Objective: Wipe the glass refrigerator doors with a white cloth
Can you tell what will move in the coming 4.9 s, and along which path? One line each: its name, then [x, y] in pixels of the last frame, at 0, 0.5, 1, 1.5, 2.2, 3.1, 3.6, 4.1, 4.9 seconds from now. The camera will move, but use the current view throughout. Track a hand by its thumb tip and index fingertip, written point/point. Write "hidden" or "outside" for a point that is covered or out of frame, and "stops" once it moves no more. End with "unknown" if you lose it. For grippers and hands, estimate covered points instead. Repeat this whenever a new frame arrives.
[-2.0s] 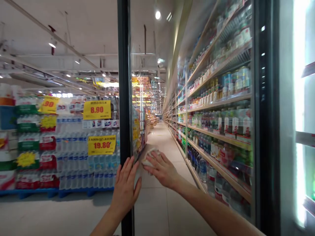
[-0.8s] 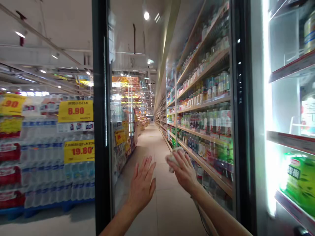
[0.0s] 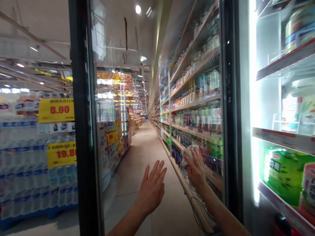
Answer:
white cloth: [190, 155] [217, 146] [205, 145] [201, 144] [218, 136] [178, 138] [172, 137] [165, 127] [192, 113]
left hand: [164, 182]/[167, 169] [170, 168]/[174, 157] [170, 169]/[174, 158] [166, 167]/[170, 156] [159, 159]/[160, 147] [158, 159]/[160, 147] [148, 146]/[149, 134] [147, 146]/[148, 134] [135, 136]/[135, 122]
right hand: [190, 162]/[185, 154] [211, 152]/[215, 143] [202, 153]/[201, 144] [200, 152]/[199, 142] [211, 141]/[215, 132] [181, 145]/[175, 136] [174, 146]/[166, 138] [170, 136]/[162, 128] [188, 121]/[187, 110]

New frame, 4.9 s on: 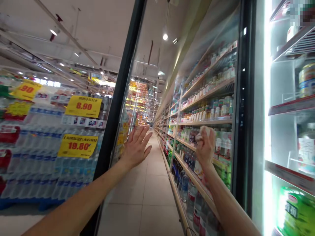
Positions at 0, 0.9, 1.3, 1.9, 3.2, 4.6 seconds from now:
white cloth: [204, 134] [145, 128] [144, 119] [128, 132] [196, 140] [196, 153]
left hand: [150, 145]/[153, 133] [133, 135]/[134, 122] [119, 133]/[119, 118] [121, 134]/[121, 120] unknown
right hand: [200, 141]/[200, 130] [153, 134]/[145, 124] [144, 128]/[137, 117] [128, 145]/[119, 137] [188, 149]/[189, 137] [192, 161]/[190, 151]

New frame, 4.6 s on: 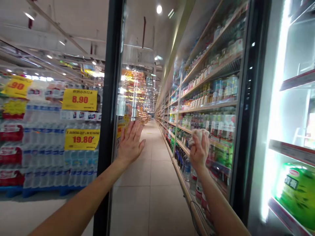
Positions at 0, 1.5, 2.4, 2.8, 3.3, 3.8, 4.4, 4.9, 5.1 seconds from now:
white cloth: [198, 136] [161, 142] [166, 148] [157, 147] [153, 151] [156, 134] [151, 115] [167, 124] [183, 157]
left hand: [144, 140]/[144, 126] [153, 145]/[155, 132] [158, 153]/[166, 148] [150, 153]/[157, 148] [145, 156]/[155, 152] [149, 147]/[158, 141] [155, 134]/[160, 125] [168, 140]/[173, 131] [178, 164]/[185, 160]
right hand: [194, 145]/[192, 135] [163, 151]/[164, 139] [193, 141]/[197, 131] [193, 142]/[197, 131] [193, 141]/[197, 132] [193, 142]/[197, 132] [193, 142]/[197, 132] [193, 143]/[197, 133] [195, 148]/[199, 137]

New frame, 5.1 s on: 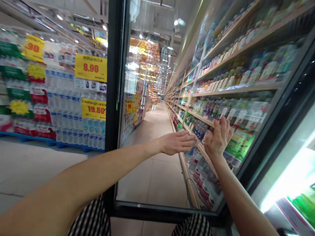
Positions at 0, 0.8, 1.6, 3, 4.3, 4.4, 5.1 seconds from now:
white cloth: [193, 139] [221, 138] [235, 129] [167, 133] [176, 109] [179, 124] [178, 75]
left hand: [186, 144]/[194, 142] [216, 146]/[223, 143] [229, 145]/[237, 141] [156, 136]/[167, 135] [167, 118]/[177, 114] [167, 128]/[177, 128] [175, 100]/[186, 87]
right hand: [209, 132]/[217, 121] [233, 153]/[243, 144] [244, 156]/[255, 147] [205, 123]/[210, 111] [205, 126]/[209, 114] stops

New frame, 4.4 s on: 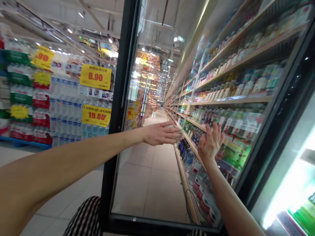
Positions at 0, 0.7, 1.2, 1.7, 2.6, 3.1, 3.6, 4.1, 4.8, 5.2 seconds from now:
white cloth: [178, 133] [178, 90] [182, 95] [185, 101] [183, 96] [184, 125] [173, 131] [165, 128] [156, 84] [160, 86]
left hand: [168, 137]/[177, 137] [175, 111]/[185, 99] [178, 110]/[187, 101] [179, 115]/[189, 108] [178, 112]/[188, 105] [174, 128]/[184, 125] [163, 134]/[174, 133] [155, 132]/[165, 130] [158, 106]/[164, 97] [161, 106]/[168, 96]

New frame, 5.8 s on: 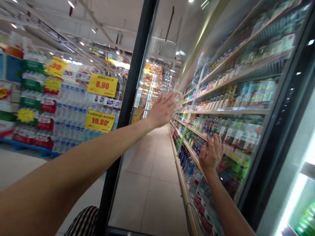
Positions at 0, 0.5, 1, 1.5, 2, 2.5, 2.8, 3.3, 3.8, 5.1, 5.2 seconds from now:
white cloth: [176, 98] [188, 106] [190, 115] [192, 125] [192, 131] [177, 124] [209, 130] [213, 127] [213, 127] [244, 114] [222, 112]
left hand: [174, 115]/[180, 105] [183, 120]/[191, 112] [185, 127]/[193, 121] [185, 136]/[194, 131] [187, 136]/[197, 131] [177, 140]/[178, 120] [170, 142]/[171, 122] [169, 139]/[171, 123] unknown
right hand: [205, 146]/[207, 137] [205, 146]/[207, 137] [205, 146]/[207, 137] [205, 146]/[207, 137] [205, 147]/[208, 137] [174, 135]/[175, 124] [206, 137]/[204, 127] [207, 134]/[208, 123] [212, 137]/[213, 125] [229, 119]/[237, 106] [216, 120]/[220, 108]

